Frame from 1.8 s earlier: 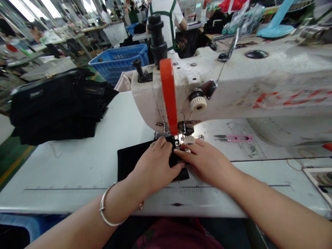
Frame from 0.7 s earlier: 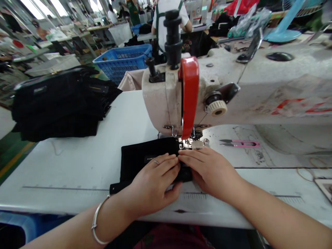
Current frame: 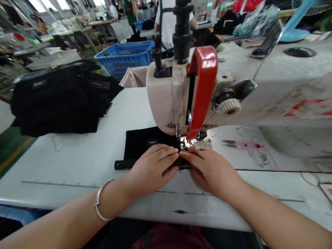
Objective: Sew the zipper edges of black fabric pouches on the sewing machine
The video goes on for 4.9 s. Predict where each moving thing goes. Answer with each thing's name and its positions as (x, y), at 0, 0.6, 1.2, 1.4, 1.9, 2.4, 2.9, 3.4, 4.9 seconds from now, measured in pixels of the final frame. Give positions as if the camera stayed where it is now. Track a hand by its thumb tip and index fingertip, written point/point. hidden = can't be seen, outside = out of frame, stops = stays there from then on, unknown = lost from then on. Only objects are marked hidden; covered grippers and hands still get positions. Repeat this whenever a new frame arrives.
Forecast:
black fabric zipper pouch: (148, 145) (149, 134) (150, 137) (150, 139) (151, 139) (148, 135) (148, 132) (148, 132) hidden
left hand: (176, 167)/(181, 157) (170, 156)/(178, 149) (175, 157)/(178, 153) (176, 157)/(178, 153) (176, 158)/(180, 158) (177, 151)/(180, 152) (177, 146)/(179, 148) (176, 145)/(179, 146) outside
right hand: (194, 165)/(180, 155) (196, 155)/(189, 148) (196, 151)/(201, 155) (189, 160)/(189, 157) (187, 159)/(184, 156) (187, 155)/(183, 153) (189, 151)/(184, 149) (189, 150)/(184, 148) unknown

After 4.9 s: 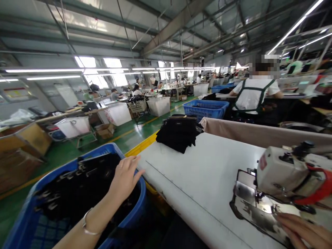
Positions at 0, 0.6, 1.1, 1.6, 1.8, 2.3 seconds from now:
black fabric zipper pouch: (177, 127) (181, 126) (210, 199) outside outside outside
left hand: (145, 169)/(144, 155) (178, 125)/(177, 122) (232, 246)/(228, 231) outside/(244, 234) (251, 248)/(243, 222) (245, 232)/(241, 220)

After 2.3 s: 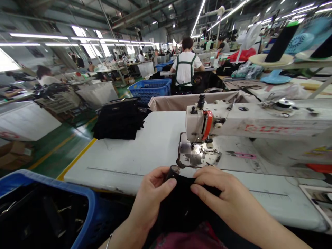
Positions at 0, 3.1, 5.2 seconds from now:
black fabric zipper pouch: (184, 201) (175, 159) (175, 157)
left hand: (178, 180)/(177, 173) (190, 140)/(191, 141) (189, 156)/(195, 154)
right hand: (193, 185)/(196, 196) (194, 168)/(189, 160) (209, 161)/(205, 154)

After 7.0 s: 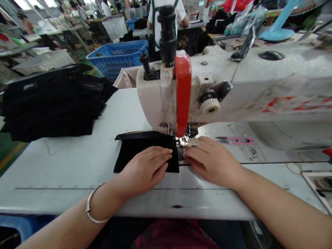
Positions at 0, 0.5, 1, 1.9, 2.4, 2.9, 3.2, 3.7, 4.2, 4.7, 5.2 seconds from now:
black fabric zipper pouch: (145, 151) (146, 150) (144, 144) (145, 141) (145, 138) (144, 128) (144, 127) (141, 162) (154, 180) (155, 164) (151, 164)
left hand: (166, 165)/(175, 157) (168, 163)/(178, 154) (169, 154)/(177, 150) (169, 154)/(175, 154) (168, 156)/(175, 155) (169, 142)/(173, 142) (168, 139)/(173, 138) (171, 148)/(172, 148) (170, 162)/(175, 149) (153, 192)/(164, 177) (134, 185)/(139, 184)
right hand: (189, 156)/(185, 155) (181, 180)/(177, 176) (180, 176)/(173, 168) (187, 166)/(178, 162) (185, 167)/(176, 159) (183, 158)/(177, 148) (182, 158)/(176, 147) (183, 159)/(177, 149) (187, 163)/(176, 157) (180, 213)/(179, 210) (171, 182)/(167, 162)

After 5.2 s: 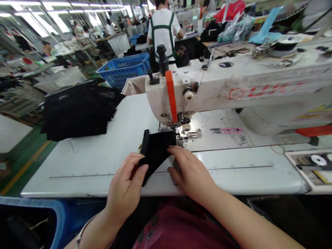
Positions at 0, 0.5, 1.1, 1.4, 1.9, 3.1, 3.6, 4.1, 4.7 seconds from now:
black fabric zipper pouch: (157, 151) (153, 146) (160, 157) (161, 159) (161, 159) (162, 159) (161, 148) (161, 140) (161, 139)
left hand: (144, 164)/(148, 164) (142, 144)/(142, 149) (166, 185)/(174, 186) (166, 183)/(172, 183) (169, 192)/(178, 190) (175, 169)/(180, 155) (175, 160)/(180, 151) (174, 163)/(177, 160) (172, 163)/(177, 160)
right hand: (174, 166)/(170, 150) (164, 144)/(170, 138) (185, 203)/(176, 201) (185, 197)/(179, 191) (186, 199)/(181, 197) (185, 197)/(179, 196) (183, 182)/(175, 178) (184, 170)/(177, 166) (184, 170)/(177, 168)

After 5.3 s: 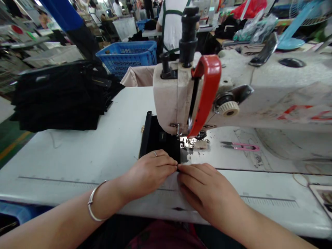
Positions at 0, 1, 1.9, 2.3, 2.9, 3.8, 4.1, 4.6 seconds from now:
black fabric zipper pouch: (161, 139) (153, 121) (151, 160) (152, 158) (150, 150) (149, 123) (148, 135) (147, 131)
left hand: (173, 171)/(180, 170) (172, 140)/(176, 141) (171, 161)/(179, 151) (176, 166)/(181, 155) (176, 170)/(182, 160) (167, 147)/(173, 144) (176, 153)/(179, 151) (176, 147)/(178, 148)
right hand: (184, 185)/(177, 180) (182, 166)/(176, 158) (188, 165)/(177, 158) (191, 165)/(179, 159) (191, 164)/(180, 155) (194, 149)/(199, 155) (186, 156)/(180, 151) (188, 152)/(180, 149)

